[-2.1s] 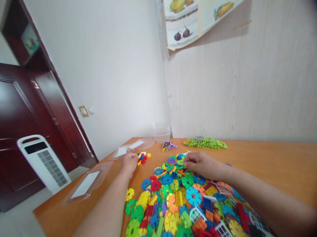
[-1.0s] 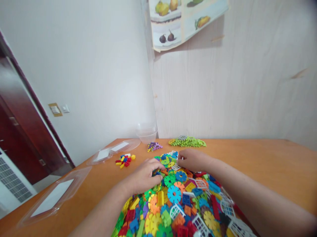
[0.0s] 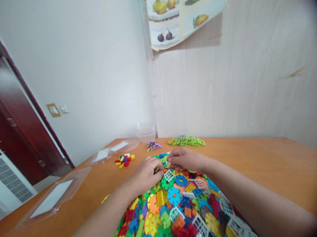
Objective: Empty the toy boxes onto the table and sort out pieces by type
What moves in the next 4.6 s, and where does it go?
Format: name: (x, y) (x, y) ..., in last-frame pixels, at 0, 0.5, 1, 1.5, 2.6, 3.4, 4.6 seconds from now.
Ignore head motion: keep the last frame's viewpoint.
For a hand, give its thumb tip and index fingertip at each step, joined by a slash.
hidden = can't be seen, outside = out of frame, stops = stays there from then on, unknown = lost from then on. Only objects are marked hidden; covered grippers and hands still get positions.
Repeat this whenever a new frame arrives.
small orange piece: hidden (139, 150) (123, 158) (123, 158) hidden hidden hidden
left hand: (161, 173)/(164, 172) (139, 153)/(138, 154) (123, 160)/(124, 160) (123, 160)/(124, 159) (168, 175)/(170, 176) (169, 174)/(171, 175) (174, 168)/(174, 173)
right hand: (171, 162)/(170, 164) (170, 155)/(172, 159) (171, 153)/(173, 158) (171, 153)/(173, 157) (177, 149)/(177, 152) (226, 166)/(227, 174) (220, 169)/(219, 174)

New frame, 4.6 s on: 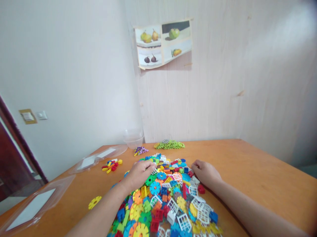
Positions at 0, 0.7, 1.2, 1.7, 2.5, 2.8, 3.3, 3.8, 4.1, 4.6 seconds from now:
white window piece: (154, 170) (151, 160) (138, 158) (128, 158) (161, 163) (167, 164) (199, 151) (195, 152) (194, 152) (190, 153)
left hand: (156, 167)/(157, 172) (152, 158)/(153, 161) (139, 153)/(140, 155) (128, 154)/(128, 154) (161, 161)/(162, 156) (168, 166)/(168, 158) (161, 163)/(161, 158) (158, 163)/(158, 158) (158, 163)/(158, 159) (163, 168)/(164, 166)
right hand: (194, 166)/(194, 170) (194, 166)/(194, 170) (194, 166)/(195, 171) (194, 165)/(195, 171) (188, 158)/(187, 163) (170, 166)/(169, 168) (202, 154)/(200, 156) (206, 154)/(202, 152) (196, 156)/(193, 151) (193, 158)/(189, 157)

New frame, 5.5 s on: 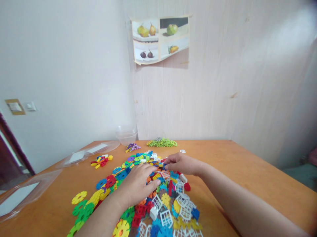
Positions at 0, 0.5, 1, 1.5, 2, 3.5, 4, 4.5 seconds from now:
white window piece: (165, 174) (165, 174) (165, 174) (164, 168) (188, 151) hidden (186, 154) (186, 154)
small blue block: hidden hidden (149, 172) (149, 173) (149, 170) (144, 161) (126, 144) (121, 141)
left hand: (159, 181)/(161, 172) (159, 175)/(162, 166) (153, 174)/(157, 169) (153, 174)/(157, 169) (150, 172)/(154, 166) (145, 163)/(148, 156) (126, 144)/(128, 145) (120, 140)/(122, 143)
right hand: (167, 169)/(164, 169) (158, 175)/(158, 176) (169, 176)/(166, 172) (167, 167)/(167, 170) (189, 152)/(189, 153) (176, 157)/(175, 160) (174, 159)/(175, 162) (174, 157)/(177, 163)

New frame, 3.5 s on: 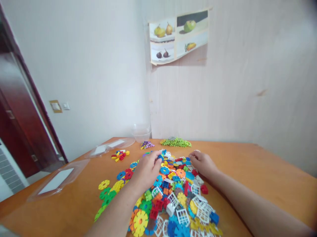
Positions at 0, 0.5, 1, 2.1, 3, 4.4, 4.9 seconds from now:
small blue block: (160, 158) (144, 141) (139, 138) (111, 160) hidden (113, 160) (113, 160)
left hand: (161, 160)/(163, 154) (144, 141)/(145, 142) (138, 137)/(139, 140) (112, 153)/(111, 155) (117, 158)/(118, 159) (129, 201)/(125, 175) (126, 180)/(124, 167)

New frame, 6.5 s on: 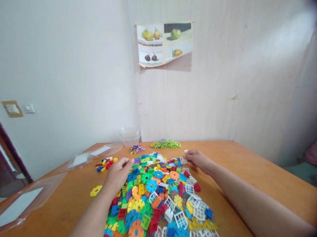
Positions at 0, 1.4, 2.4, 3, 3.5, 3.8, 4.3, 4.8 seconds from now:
white arched window piece: hidden (186, 169) (186, 164) (191, 156) stops
small white block: (193, 180) (193, 180) (193, 180) (193, 180) (193, 180) (194, 180) (186, 172) (165, 172)
left hand: (135, 160)/(133, 166) (146, 177)/(146, 171) (143, 171)/(143, 174) (142, 166)/(141, 172) (141, 169)/(140, 172) (140, 170)/(140, 170) (142, 169)/(143, 169) (157, 181)/(156, 171)
right hand: (184, 157)/(187, 160) (191, 174)/(188, 168) (187, 165)/(187, 163) (193, 157)/(192, 153) (190, 158)/(190, 156) (194, 181)/(196, 178) (187, 176)/(186, 174) (166, 172)/(168, 169)

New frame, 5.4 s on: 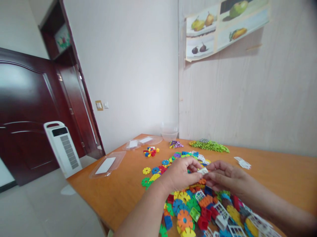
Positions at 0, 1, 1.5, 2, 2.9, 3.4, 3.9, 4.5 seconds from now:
small white block: (203, 171) (151, 156) stops
small red block: (240, 184) (240, 184) (240, 184) (240, 184) (243, 163) (212, 173) (197, 165) (145, 153)
right hand: (209, 172)/(209, 172) (235, 158)/(236, 162) (235, 158)/(236, 161) (239, 170)/(239, 170) (245, 167)/(243, 164) (215, 172)/(215, 171) (212, 171)/(210, 170) (234, 160)/(233, 162)

